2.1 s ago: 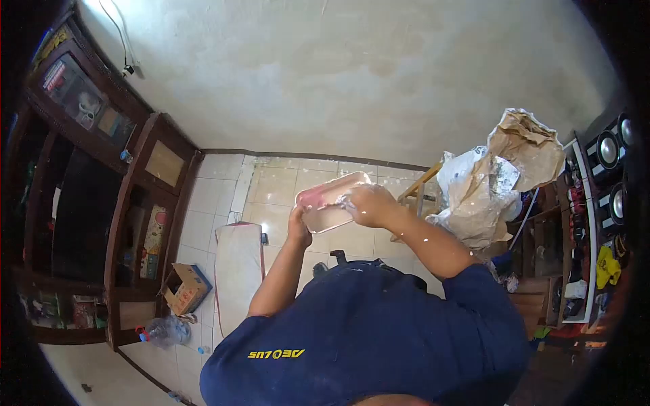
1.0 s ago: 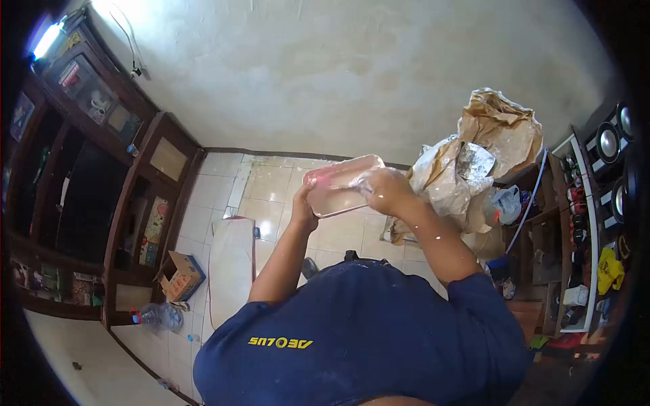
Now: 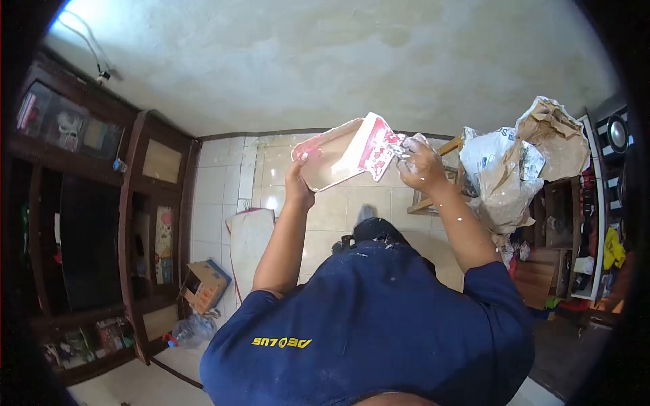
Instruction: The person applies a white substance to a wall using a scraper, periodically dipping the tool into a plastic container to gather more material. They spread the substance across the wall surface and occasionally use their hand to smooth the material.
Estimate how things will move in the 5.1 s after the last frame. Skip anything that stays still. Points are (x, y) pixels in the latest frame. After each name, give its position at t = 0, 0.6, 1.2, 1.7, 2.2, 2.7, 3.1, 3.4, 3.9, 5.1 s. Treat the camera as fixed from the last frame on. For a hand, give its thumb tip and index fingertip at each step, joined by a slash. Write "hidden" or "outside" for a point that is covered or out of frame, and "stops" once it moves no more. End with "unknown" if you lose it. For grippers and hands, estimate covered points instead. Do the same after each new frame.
pink rectangular plastic tray: (333, 155) (302, 77) (288, 61) (284, 68) (272, 85) (272, 90) (273, 96) (268, 95) (268, 97) (297, 99)
red plastic putty scraper: (378, 148) (332, 60) (312, 49) (351, 36) (323, 24) (300, 38) (398, 50) (282, 47) (360, 60) (403, 67)
left hand: (304, 157)/(316, 148) (281, 78)/(287, 76) (266, 58)/(273, 57) (263, 65)/(272, 65) (250, 78)/(261, 80) (252, 82)/(263, 84) (252, 87)/(263, 90) (248, 88)/(259, 90) (248, 90)/(259, 91) (275, 89)/(286, 92)
right hand: (401, 161)/(398, 150) (355, 68)/(351, 62) (319, 51)/(323, 48) (356, 44)/(360, 45) (337, 31)/(341, 28) (317, 42)/(319, 39) (393, 58)/(395, 58) (295, 53)/(296, 50) (363, 66)/(364, 65) (404, 73)/(406, 71)

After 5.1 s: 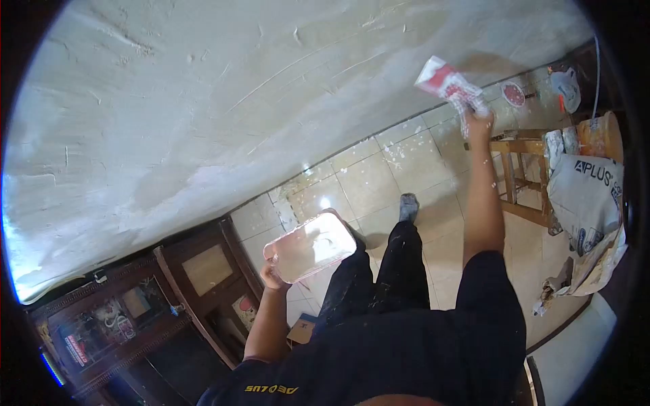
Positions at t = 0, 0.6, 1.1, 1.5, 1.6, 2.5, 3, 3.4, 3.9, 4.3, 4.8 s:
pink rectangular plastic tray: (310, 248) (313, 243) (327, 239) (310, 253) (293, 261) (243, 256) (277, 246) (332, 224) (349, 199) (328, 205) (323, 211)
red plastic putty scraper: (447, 83) (454, 71) (458, 70) (471, 61) (482, 104) (254, 253) (388, 109) (442, 53) (418, 163) (402, 153) (404, 62)
left hand: (273, 260)/(287, 241) (276, 260)/(290, 235) (286, 261)/(300, 230) (268, 271)/(284, 242) (256, 275)/(270, 250) (226, 271)/(234, 249) (248, 266)/(259, 241) (297, 249)/(305, 222) (311, 221)/(321, 196) (292, 226)/(301, 203) (292, 231)/(300, 209)
right hand: (456, 99)/(455, 92) (463, 87)/(463, 81) (465, 87)/(464, 79) (476, 85)/(478, 82) (485, 127)/(488, 117) (271, 263)/(274, 242) (407, 123)/(411, 109) (454, 58)/(458, 52) (439, 168)/(442, 154) (419, 162)/(417, 139) (421, 64)/(424, 57)

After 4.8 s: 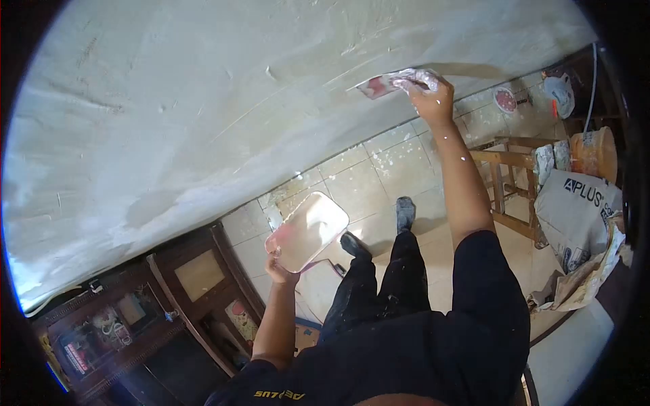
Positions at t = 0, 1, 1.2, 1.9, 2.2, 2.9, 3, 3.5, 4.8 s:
pink rectangular plastic tray: (307, 231) (261, 278) (261, 279) (269, 275) (277, 272) (279, 278) (277, 278) (273, 279) (282, 282)
red plastic putty scraper: (389, 83) (184, 192) (357, 74) (280, 125) (410, 98) (426, 90) (291, 162) (431, 66) (227, 166)
left hand: (277, 251)/(285, 229) (240, 297)/(245, 273) (240, 299)/(245, 277) (247, 296)/(252, 273) (254, 292)/(260, 271) (256, 298)/(261, 277) (255, 299)/(259, 279) (251, 300)/(256, 279) (258, 304)/(263, 280)
right hand: (407, 85)/(411, 78) (202, 192)/(209, 182) (382, 88)/(396, 86) (302, 128)/(308, 119) (420, 117)/(423, 112) (440, 107)/(443, 100) (310, 166)/(311, 159) (457, 79)/(458, 73) (242, 164)/(245, 156)

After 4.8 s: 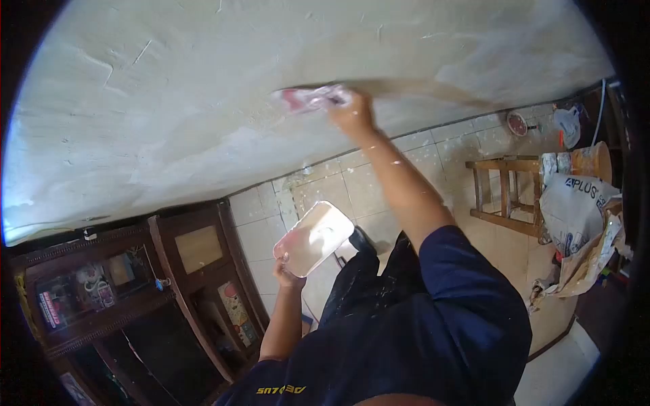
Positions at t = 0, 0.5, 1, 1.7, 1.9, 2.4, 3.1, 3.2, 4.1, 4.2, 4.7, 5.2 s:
pink rectangular plastic tray: (314, 239) (314, 242) (316, 237) (393, 174) (387, 177) (328, 195) (260, 231) (264, 229) (291, 217) (292, 217) (290, 218) (314, 189)
red plastic putty scraper: (308, 98) (340, 118) (486, 95) (466, 217) (485, 204) (412, 232) (361, 71) (446, 63) (500, 53) (510, 77) (295, 136) (342, 202)
left hand: (285, 258)/(292, 236) (288, 257)/(296, 236) (288, 254)/(291, 233) (364, 195)/(369, 179) (356, 200)/(360, 182) (301, 221)/(308, 203) (238, 247)/(245, 234) (239, 243)/(246, 229) (263, 232)/(268, 213) (264, 231)/(270, 213) (264, 233)/(269, 214) (285, 207)/(292, 189)
right hand: (323, 99)/(326, 94) (355, 126)/(358, 118) (495, 112)/(496, 107) (479, 211)/(478, 205) (493, 214)/(498, 207) (432, 236)/(426, 229) (387, 82)/(396, 79) (464, 86)/(471, 82) (511, 78)/(514, 71) (516, 97)/(519, 89) (316, 141)/(319, 134) (360, 202)/(359, 196)

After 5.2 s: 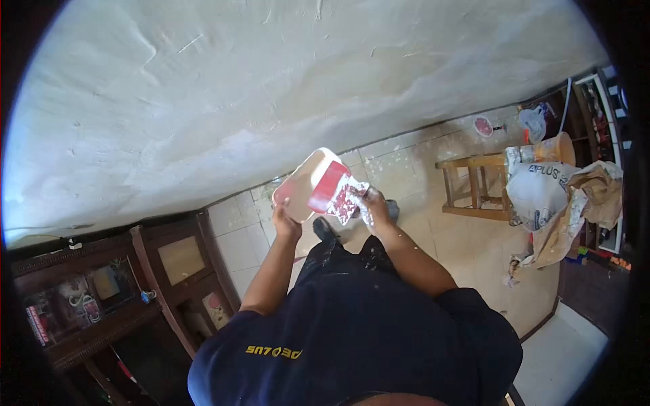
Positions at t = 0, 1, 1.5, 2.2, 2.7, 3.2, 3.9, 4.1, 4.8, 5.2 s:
pink rectangular plastic tray: (310, 185) (365, 215) (393, 294) (454, 346) (496, 348) (482, 343) (437, 313) (433, 294) (450, 199) (429, 175)
red plastic putty scraper: (337, 193) (422, 221) (422, 337) (459, 373) (501, 363) (496, 354) (475, 309) (473, 287) (482, 207) (459, 178)
left hand: (285, 201)/(288, 186) (343, 241)/(339, 219) (363, 308)/(368, 290) (427, 357)/(435, 341) (478, 355)/(486, 346) (464, 350)/(470, 340) (412, 319)/(419, 305) (408, 299)/(414, 287) (428, 208)/(427, 192) (406, 185)/(404, 168)
right hand: (353, 191)/(351, 187) (437, 222)/(432, 213) (446, 334)/(444, 329) (470, 374)/(468, 368) (507, 363)/(509, 357) (504, 355)/(505, 349) (488, 314)/(489, 303) (485, 296)/(486, 285) (499, 196)/(490, 196) (474, 179)/(480, 149)

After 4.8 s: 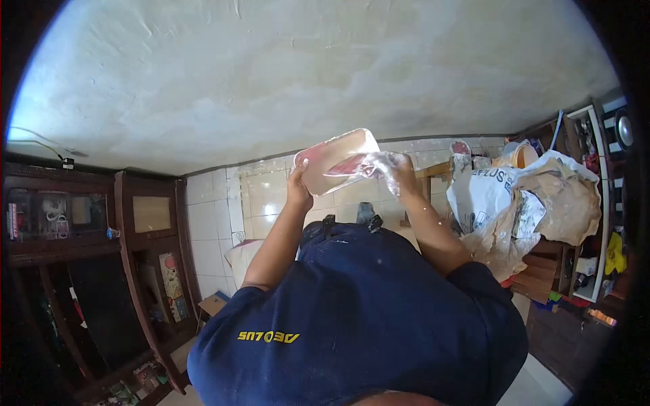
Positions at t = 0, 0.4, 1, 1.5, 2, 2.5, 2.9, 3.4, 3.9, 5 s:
pink rectangular plastic tray: (336, 162) (319, 140) (320, 112) (349, 105) (341, 130) (333, 143) (328, 152) (324, 159) (327, 157) (331, 154)
red plastic putty scraper: (356, 166) (353, 148) (350, 117) (386, 91) (430, 73) (427, 71) (376, 71) (383, 75) (431, 79) (461, 84)
left hand: (305, 162)/(315, 153) (291, 141)/(300, 132) (294, 108)/(305, 101) (323, 101)/(334, 96) (317, 126)/(323, 121) (308, 138)/(316, 134) (303, 145)/(313, 143) (300, 153)/(309, 150) (303, 151)/(311, 148) (307, 148)/(315, 145)
right hand: (377, 158)/(370, 158) (369, 151)/(383, 126) (363, 119)/(365, 111) (395, 94)/(397, 89) (432, 77)/(435, 76) (425, 80)/(430, 76) (392, 75)/(395, 70) (397, 78)/(401, 74) (434, 84)/(437, 83) (457, 87)/(462, 85)

